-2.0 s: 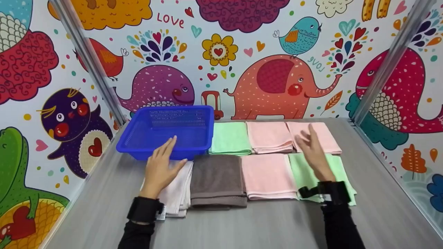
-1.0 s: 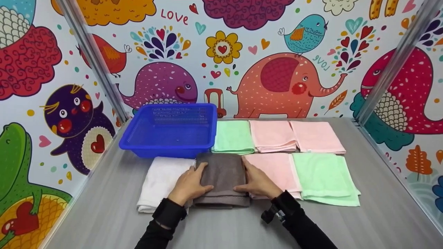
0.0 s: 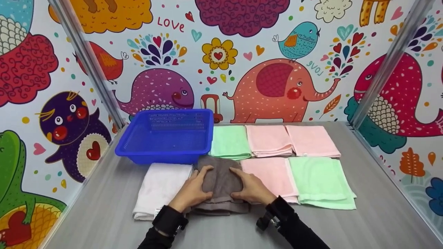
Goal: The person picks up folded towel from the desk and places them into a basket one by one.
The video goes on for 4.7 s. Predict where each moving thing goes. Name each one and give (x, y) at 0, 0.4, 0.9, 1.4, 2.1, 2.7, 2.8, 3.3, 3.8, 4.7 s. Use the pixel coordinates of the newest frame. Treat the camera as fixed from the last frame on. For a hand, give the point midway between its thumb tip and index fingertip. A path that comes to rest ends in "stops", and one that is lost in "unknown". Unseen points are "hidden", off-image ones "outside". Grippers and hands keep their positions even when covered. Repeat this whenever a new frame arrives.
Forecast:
folded gray towel: (219, 183) (221, 182) (226, 178) (225, 170) (220, 166) (208, 141) (204, 136) (188, 127) (184, 131) (189, 138)
left hand: (213, 184) (213, 181) (218, 178) (218, 171) (211, 167) (194, 146) (189, 139) (174, 128) (173, 135) (179, 148)
right hand: (230, 185) (230, 183) (235, 181) (236, 177) (234, 176) (220, 151) (215, 143) (199, 131) (194, 136) (193, 145)

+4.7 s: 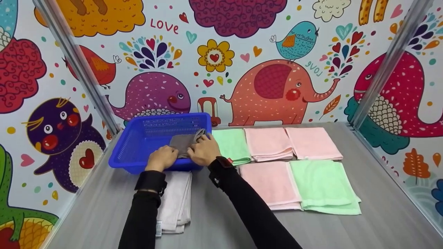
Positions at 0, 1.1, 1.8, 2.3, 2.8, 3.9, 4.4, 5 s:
folded white towel: (174, 201) (174, 201) (174, 201) (174, 201) (166, 201) (176, 200) (209, 201) (215, 201)
left hand: (176, 154) (175, 155) (176, 149) (161, 183) (158, 192) (169, 193) (201, 194) (209, 194)
right hand: (191, 151) (191, 151) (201, 146) (238, 151) (254, 167) (251, 179) (236, 182) (228, 192)

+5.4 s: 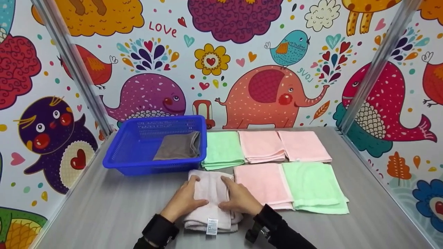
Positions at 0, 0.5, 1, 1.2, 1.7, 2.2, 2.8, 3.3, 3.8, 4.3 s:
folded white towel: (211, 201) (215, 191) (211, 170) (201, 155) (182, 134) (177, 136) (176, 142) stops
left hand: (204, 195) (206, 190) (198, 175) (189, 162) (170, 145) (163, 147) (168, 156) (166, 161) (170, 157) (172, 156)
right hand: (220, 195) (221, 185) (221, 166) (213, 155) (196, 138) (189, 143) (192, 151) (193, 155) (194, 146) (247, 159)

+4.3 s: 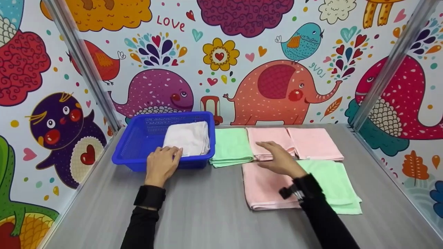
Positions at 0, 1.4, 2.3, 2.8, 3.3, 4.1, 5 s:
folded pink towel: (269, 185) (231, 192) (233, 191) (234, 191) (237, 183) (219, 155) (196, 132)
left hand: (180, 153) (180, 153) (213, 183) (221, 200) (220, 193) (200, 168) (180, 146)
right hand: (256, 157) (237, 192) (243, 182) (240, 187) (240, 182) (226, 156) (209, 138)

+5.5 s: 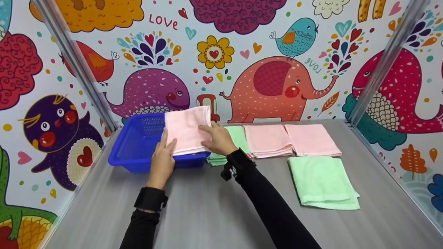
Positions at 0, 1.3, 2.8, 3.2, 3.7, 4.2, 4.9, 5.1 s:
folded green towel: (235, 139) (235, 139) (226, 147) (227, 164) (229, 189) (232, 191) stops
left hand: (173, 148) (175, 150) (177, 151) (177, 152) (178, 151) (192, 167) (222, 196) (223, 196)
right hand: (200, 137) (199, 146) (221, 157) (221, 174) (223, 201) (238, 180) (242, 187) (242, 188)

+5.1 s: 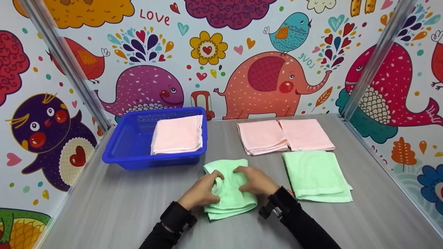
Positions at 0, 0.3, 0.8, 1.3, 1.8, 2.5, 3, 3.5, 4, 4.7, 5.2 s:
folded green towel: (230, 188) (231, 180) (230, 165) (217, 146) (187, 127) (178, 133) stops
blue plastic basket: (156, 138) (156, 138) (156, 138) (156, 138) (156, 138) (156, 138) (156, 138) (156, 138) (157, 137) (186, 134) (199, 132)
left hand: (219, 192) (221, 187) (218, 172) (202, 153) (170, 136) (165, 146) (167, 147) (157, 141) (111, 151) (141, 149) (155, 145)
right hand: (238, 184) (240, 178) (239, 163) (228, 144) (201, 129) (193, 136) (193, 144) (190, 143) (237, 135) (257, 146) (256, 147)

